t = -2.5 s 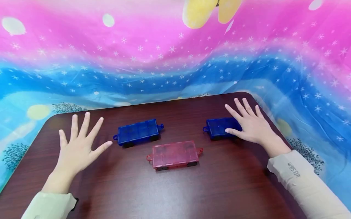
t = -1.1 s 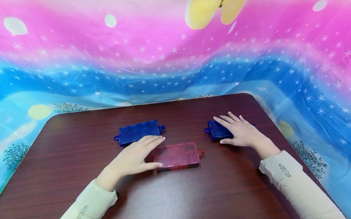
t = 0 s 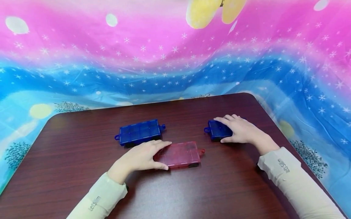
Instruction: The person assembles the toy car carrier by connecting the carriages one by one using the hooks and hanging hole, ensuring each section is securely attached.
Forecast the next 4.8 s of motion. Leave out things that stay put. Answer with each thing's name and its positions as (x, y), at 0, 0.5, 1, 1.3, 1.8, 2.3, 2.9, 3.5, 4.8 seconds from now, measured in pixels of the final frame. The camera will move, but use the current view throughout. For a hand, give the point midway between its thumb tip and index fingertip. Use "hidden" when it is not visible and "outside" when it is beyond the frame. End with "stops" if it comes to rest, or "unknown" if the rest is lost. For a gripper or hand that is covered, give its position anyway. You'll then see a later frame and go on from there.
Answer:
blue toy carriage: (228, 128) (229, 130) (230, 133) (230, 135) (229, 137) (229, 141) (228, 146) (228, 148) (227, 149)
right hand: (220, 130) (220, 132) (221, 135) (221, 136) (220, 139) (219, 143) (218, 148) stops

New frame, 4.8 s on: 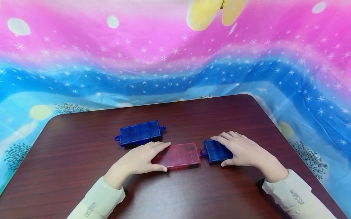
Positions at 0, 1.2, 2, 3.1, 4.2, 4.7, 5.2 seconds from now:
blue toy carriage: (141, 134) (141, 134) (141, 133) (139, 133) (130, 135) (124, 140) (121, 148)
left hand: (170, 157) (137, 132) (148, 132) (147, 132) (136, 135) (131, 140) (128, 149)
right hand: (218, 151) (184, 148) (173, 159) (175, 160) (177, 157) stops

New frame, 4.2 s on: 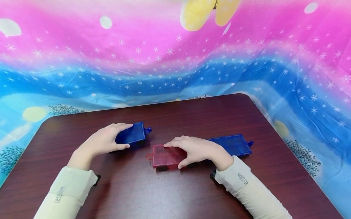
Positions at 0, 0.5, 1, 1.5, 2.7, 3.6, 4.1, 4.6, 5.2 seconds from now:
blue toy carriage: (125, 136) (119, 141) (116, 149) (118, 157) (119, 162) (119, 162) stops
left hand: (132, 136) (126, 141) (123, 150) (126, 157) (128, 162) (127, 164) (128, 165) (128, 166) (119, 163)
right hand: (172, 157) (173, 156) (173, 156) (173, 155) (172, 156) (172, 157) (172, 158) (175, 156) (192, 145)

